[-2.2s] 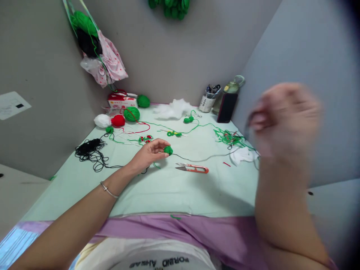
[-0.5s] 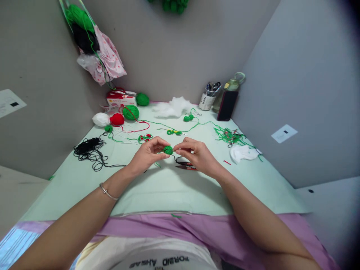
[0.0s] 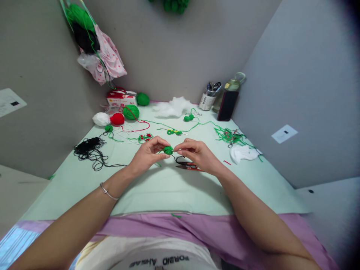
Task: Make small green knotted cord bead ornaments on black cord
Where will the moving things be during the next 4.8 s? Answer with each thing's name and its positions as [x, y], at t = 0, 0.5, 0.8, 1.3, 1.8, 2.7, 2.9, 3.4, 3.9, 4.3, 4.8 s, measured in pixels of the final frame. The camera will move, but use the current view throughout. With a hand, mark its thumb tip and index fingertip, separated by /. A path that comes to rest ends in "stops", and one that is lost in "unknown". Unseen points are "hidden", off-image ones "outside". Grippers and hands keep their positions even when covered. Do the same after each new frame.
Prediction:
black cord strand: [178, 160] [177, 161] [178, 161] [174, 159] [199, 148] [178, 157] stops
left hand: [171, 156]/[169, 147] [172, 156]/[171, 147] [173, 156]/[175, 147] [170, 158]/[175, 154] [170, 156]/[170, 147] stops
right hand: [178, 152]/[174, 152] [174, 152]/[172, 149] [177, 148]/[174, 150] [176, 135]/[177, 142] [265, 97]/[253, 91] [184, 148]/[180, 151] [186, 150]/[181, 152] [190, 151]/[182, 154] [178, 151]/[177, 153] [175, 150]/[177, 152] [177, 151]/[174, 150]

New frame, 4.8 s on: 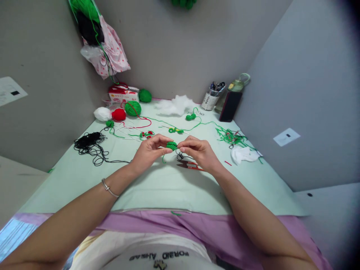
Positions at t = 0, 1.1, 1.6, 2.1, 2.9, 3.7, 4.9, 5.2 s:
green yarn bead: [172, 146] [169, 145] [171, 149] [169, 145] [169, 146] [169, 147] [171, 153] [174, 155]
black cord strand: [180, 156] [176, 157] [184, 159] [203, 147] [179, 156] [178, 158] [192, 137] [229, 123]
metal sewing needle: [177, 148] hidden hidden [290, 72] [176, 147] [173, 149] hidden hidden
left hand: [174, 150]/[172, 143] [171, 150]/[172, 143] [173, 154]/[173, 148] [172, 150]/[171, 143] [172, 152]/[171, 143] [174, 152]/[170, 145] [174, 158]/[175, 152] [176, 160]/[177, 156]
right hand: [180, 149]/[177, 149] [175, 149]/[175, 147] [193, 132]/[190, 138] [242, 104]/[234, 107] [182, 148]/[179, 151] [173, 148]/[176, 152] [218, 106]/[218, 115] [321, 71]/[318, 81]

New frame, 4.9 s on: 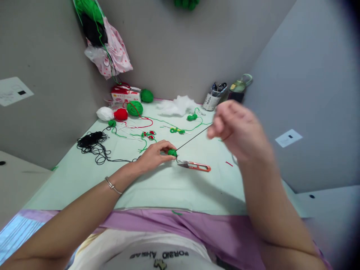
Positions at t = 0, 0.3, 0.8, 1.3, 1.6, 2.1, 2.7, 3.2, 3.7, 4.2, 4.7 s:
orange thread snips: [195, 167] [195, 167] [195, 167] [195, 167] [195, 167] [195, 167] [196, 159] [185, 151] [182, 151] [180, 153] [203, 162]
black cord strand: [194, 137] [231, 123] [204, 138] [213, 139] [214, 139] [188, 143] [197, 141] [198, 141] [199, 141] [198, 141] [190, 145]
left hand: [176, 158]/[176, 152] [178, 160]/[178, 156] [172, 143]/[176, 145] [176, 157]/[175, 149] [180, 163]/[180, 156] [177, 155]/[181, 150] [174, 152]/[177, 142] [177, 156]/[181, 142] [178, 159]/[183, 144] stops
right hand: [220, 106]/[221, 115] [324, 72]/[321, 82] [182, 152]/[177, 154] [189, 132]/[191, 141] [187, 133]/[192, 139] [193, 133]/[194, 137] [198, 165]/[194, 160] [187, 151]/[187, 159] [181, 154]/[181, 158] [183, 154]/[183, 161] [196, 140]/[196, 143]

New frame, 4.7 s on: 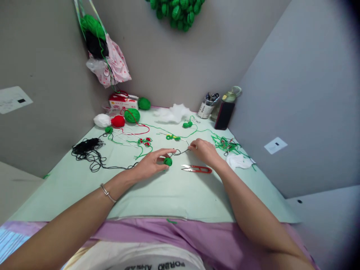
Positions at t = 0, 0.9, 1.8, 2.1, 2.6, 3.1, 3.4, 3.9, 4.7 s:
green yarn bead: [168, 161] [177, 165] stops
black cord strand: [185, 151] [189, 135] [191, 141] [183, 150] [168, 150] [167, 146] [167, 145] [168, 156] [171, 152]
metal sewing needle: [188, 144] hidden [233, 129] [199, 128] [176, 158] [178, 158] [172, 150] [172, 151] [173, 152]
left hand: [170, 168]/[178, 153] [154, 138]/[152, 138] [153, 140]/[152, 143] [165, 152]/[165, 156] [165, 147]/[161, 156] [161, 143]/[157, 150] [161, 143]/[164, 146] [169, 151]/[170, 155] [169, 152]/[162, 153]
right hand: [191, 147]/[191, 150] [227, 127]/[231, 126] [238, 125]/[240, 128] [203, 132]/[202, 133] [173, 148]/[174, 152] [173, 149]/[173, 151] [173, 152]/[169, 153] [169, 162]/[165, 165] [175, 153]/[174, 157]

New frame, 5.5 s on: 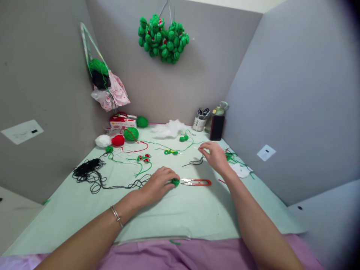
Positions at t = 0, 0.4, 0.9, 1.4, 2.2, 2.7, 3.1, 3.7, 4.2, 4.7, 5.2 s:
green yarn bead: [175, 181] [129, 148] [114, 152] [99, 155] stops
green yarn bead: [182, 139] [182, 139] [180, 138] [168, 156] [162, 154] [162, 155] [166, 158] [166, 160] [168, 163] [168, 164] [172, 169]
black cord strand: [196, 161] [200, 163] [191, 155] [167, 173] [170, 176] [170, 177] [171, 176] [169, 176] [169, 177] [167, 180] [176, 162]
metal sewing needle: [198, 149] [194, 143] hidden hidden [166, 165] [166, 164] [168, 164] [169, 166] [170, 169] [171, 159] [184, 152]
left hand: [175, 186]/[181, 183] [130, 153]/[135, 145] [136, 151]/[137, 145] [165, 151]/[170, 152] [161, 155]/[160, 150] [164, 158]/[163, 151] [165, 160]/[165, 155] [166, 163]/[167, 156] [169, 167]/[168, 161] [170, 167]/[170, 161] [173, 171]/[173, 164]
right hand: [201, 149]/[200, 151] [194, 141]/[196, 144] [181, 139]/[181, 139] [171, 160]/[176, 161] [166, 167]/[167, 172] [167, 166]/[168, 171] [169, 165]/[170, 167] [169, 166]/[170, 167] [171, 167]/[171, 164] [174, 162]/[172, 163] [185, 150]/[185, 152]

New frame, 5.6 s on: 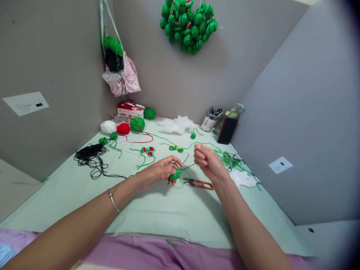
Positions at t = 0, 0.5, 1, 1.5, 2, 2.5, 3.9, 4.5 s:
green yarn bead: [175, 174] [165, 159] [168, 163] [174, 168] [177, 167] [175, 169] [168, 151] [168, 151]
black cord strand: [188, 167] [194, 159] [182, 170] [190, 166] [186, 164] [184, 165] [180, 172] [179, 171]
left hand: [178, 172]/[182, 166] [164, 154]/[173, 153] [169, 159]/[178, 157] [176, 167]/[182, 165] [179, 168]/[182, 167] [179, 174]/[180, 169] [171, 156]/[170, 148] [172, 157]/[169, 149]
right hand: [195, 146]/[199, 151] [227, 138]/[227, 142] [181, 161]/[178, 167] [194, 148]/[192, 157] [194, 149]/[195, 157] [194, 147]/[196, 157] [180, 159]/[180, 163] [177, 164]/[175, 164]

